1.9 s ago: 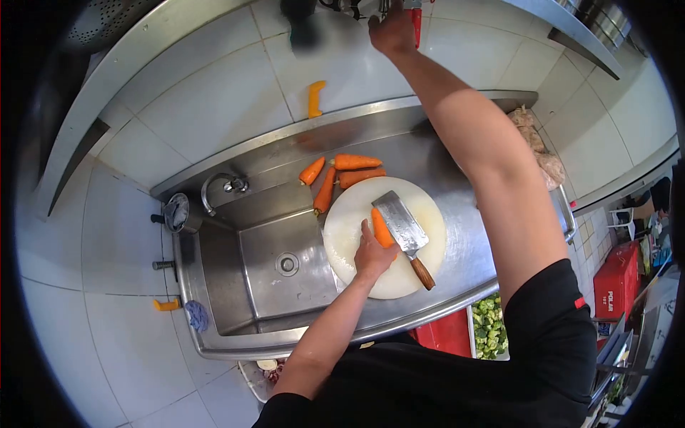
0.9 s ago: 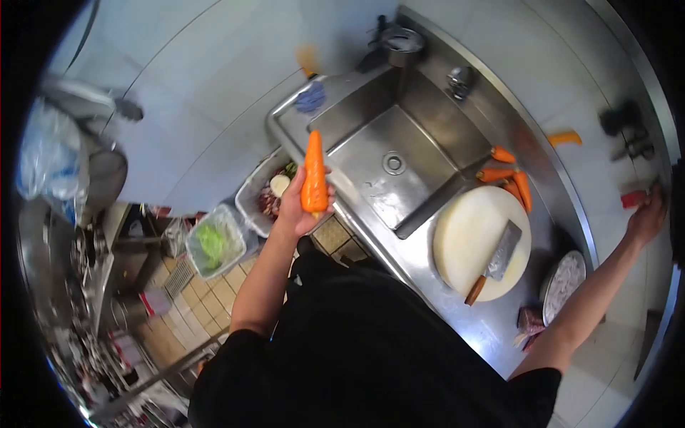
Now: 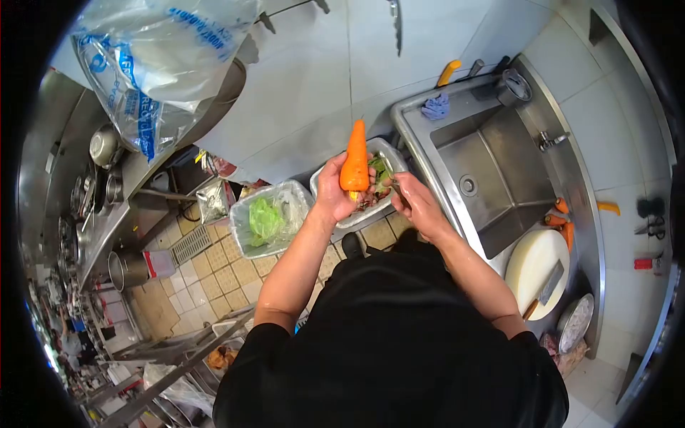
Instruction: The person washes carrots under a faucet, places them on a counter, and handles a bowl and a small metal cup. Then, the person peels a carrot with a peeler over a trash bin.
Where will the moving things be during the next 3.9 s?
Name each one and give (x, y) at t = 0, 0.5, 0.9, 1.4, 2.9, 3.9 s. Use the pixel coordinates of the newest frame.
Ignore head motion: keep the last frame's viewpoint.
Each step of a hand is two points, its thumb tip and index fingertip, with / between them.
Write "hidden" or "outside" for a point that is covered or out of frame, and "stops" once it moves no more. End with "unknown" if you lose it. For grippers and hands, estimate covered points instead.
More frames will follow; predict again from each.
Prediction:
large orange carrot: (355, 159) (351, 149) (336, 146) (335, 156) (326, 159) (329, 152)
metal vegetable peeler: (398, 189) (383, 169) (316, 170) (337, 168) (348, 161) (332, 162)
left hand: (344, 154)/(369, 157) (341, 139)/(357, 142) (345, 161)/(332, 167) (326, 152)/(341, 153) (312, 153)/(329, 153) (313, 148)/(331, 148)
right hand: (397, 189)/(391, 185) (382, 160)/(383, 162) (325, 173)/(325, 175) (346, 165)/(356, 167) (356, 156)/(359, 159) (340, 159)/(333, 155)

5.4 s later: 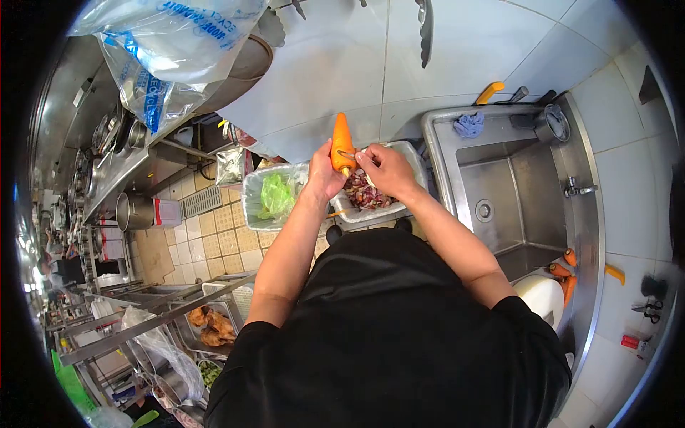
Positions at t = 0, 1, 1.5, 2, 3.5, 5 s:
large orange carrot: (341, 143) (351, 149) stops
metal vegetable peeler: (350, 155) (363, 150) (356, 169) (386, 124) (389, 116) (354, 164)
left hand: (330, 138)/(347, 139) (338, 141)/(355, 145) (340, 142)/(360, 142) (341, 142)/(362, 147) stops
right hand: (360, 157)/(368, 163) (374, 149)/(383, 158) (366, 167)/(376, 170) (390, 127)/(398, 137) (394, 121)/(402, 132) (368, 163)/(382, 168)

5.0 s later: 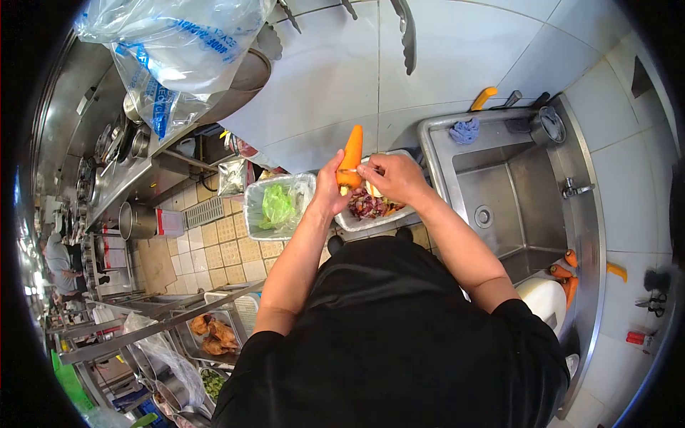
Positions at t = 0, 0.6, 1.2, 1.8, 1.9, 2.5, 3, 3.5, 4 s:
metal vegetable peeler: (351, 171) (349, 169) (352, 159) (383, 116) (377, 120) (368, 136) (363, 145) (377, 137) (351, 169)
left hand: (339, 153)/(356, 157) (338, 147)/(356, 154) (334, 144)/(351, 146) (343, 150)/(361, 158) (339, 144)/(357, 152) (338, 150)/(358, 156) (341, 154)/(354, 150) (350, 163)/(351, 150) (335, 145)/(353, 148)
right hand: (364, 170)/(378, 175) (359, 169)/(370, 176) (362, 160)/(373, 166) (388, 121)/(396, 131) (384, 123)/(393, 132) (374, 139)/(384, 148) (369, 146)/(380, 154) (382, 140)/(391, 147) (361, 170)/(370, 175)

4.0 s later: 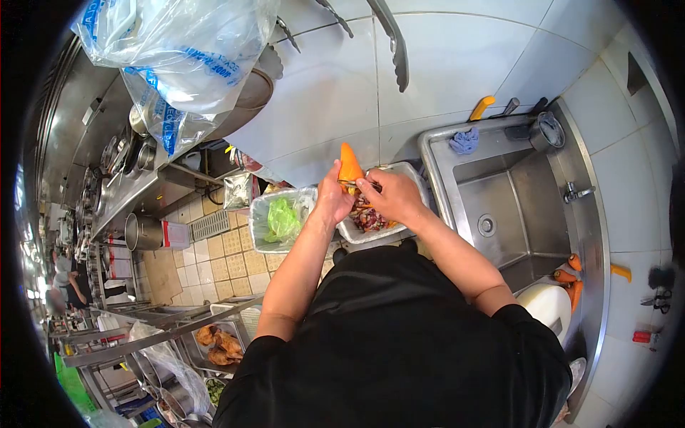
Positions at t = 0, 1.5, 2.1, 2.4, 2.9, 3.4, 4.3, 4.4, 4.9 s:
large orange carrot: (349, 165) (351, 160) (347, 160) (347, 162) (346, 152) (346, 157) (351, 152) (353, 156) (353, 142)
metal vegetable peeler: (352, 183) (374, 126) (371, 134) (352, 155) (350, 178) (350, 174) (351, 170) (356, 166) (357, 164)
left hand: (337, 159)/(355, 162) (339, 151)/(359, 154) (337, 153)/(356, 159) (335, 152)/(349, 151) (329, 147)/(347, 150) (334, 148)/(351, 152) (341, 145)/(355, 150) (342, 145)/(357, 151) (341, 137)/(356, 142)
right hand: (362, 183)/(372, 188) (382, 128)/(391, 141) (374, 136)/(385, 144) (369, 151)/(367, 158) (360, 179)/(352, 167) (362, 176)/(368, 175) (361, 171)/(369, 177) (365, 166)/(374, 172) (365, 165)/(377, 171)

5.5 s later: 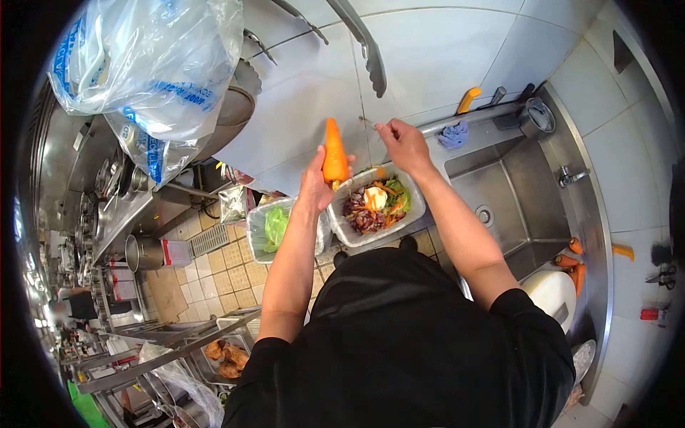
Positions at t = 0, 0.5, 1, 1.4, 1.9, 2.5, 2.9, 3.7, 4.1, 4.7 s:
large orange carrot: (335, 154) (341, 155) (340, 164) (350, 169) (339, 160) (338, 159) (348, 167) (347, 162) (342, 161) (340, 158)
metal vegetable peeler: (370, 124) (343, 173) (365, 124) (375, 126) (345, 177) (344, 176) (359, 146) (353, 168) (364, 141) (345, 167)
left hand: (322, 146)/(342, 150) (328, 151)/(345, 155) (331, 158)/(343, 152) (341, 162)/(348, 153) (329, 154)/(345, 156) (328, 155)/(344, 154) (336, 159)/(353, 163) (333, 159)/(350, 158) (329, 152)/(349, 155) (328, 149)/(347, 156)
right hand: (380, 127)/(389, 137) (354, 171)/(367, 174) (375, 127)/(387, 138) (383, 128)/(393, 139) (357, 176)/(367, 178) (356, 174)/(369, 175) (367, 148)/(378, 155) (361, 167)/(371, 173) (374, 140)/(384, 149) (356, 163)/(370, 170)

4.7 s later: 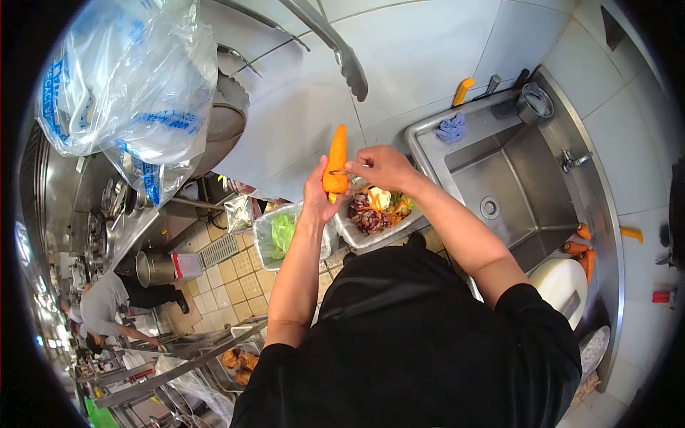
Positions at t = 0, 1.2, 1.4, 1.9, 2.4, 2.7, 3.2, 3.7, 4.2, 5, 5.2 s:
large orange carrot: (336, 163) (338, 164) (342, 174) (343, 178) (346, 174) (347, 167) (345, 163) (561, 312) (529, 364) hidden hidden
metal vegetable peeler: (341, 171) (356, 165) (376, 136) (374, 128) (383, 125) (366, 148) (356, 173) (489, 316) (538, 378) (579, 260) (583, 220)
slender orange carrot with stem: (576, 247) (576, 247) (576, 247) (576, 247) (576, 247) (576, 247) (576, 247) (576, 247) (576, 247) (574, 250) (569, 226)
left hand: (322, 155)/(343, 159) (323, 158)/(344, 162) (327, 167)/(347, 172) (330, 173)/(349, 167) (344, 180)/(345, 160) (346, 173)/(350, 165) (343, 166)/(356, 164) (377, 192)/(378, 178) (360, 199)/(353, 189) (379, 199)/(370, 189) (417, 189)/(413, 182)
right hand: (352, 167)/(366, 172) (355, 173)/(370, 179) (385, 139)/(399, 151) (381, 133)/(394, 146) (390, 133)/(399, 146) (365, 157)/(369, 159) (352, 186)/(364, 176) (542, 319)/(541, 317) (536, 370)/(530, 379) (575, 238)/(573, 242) (570, 226)/(569, 235)

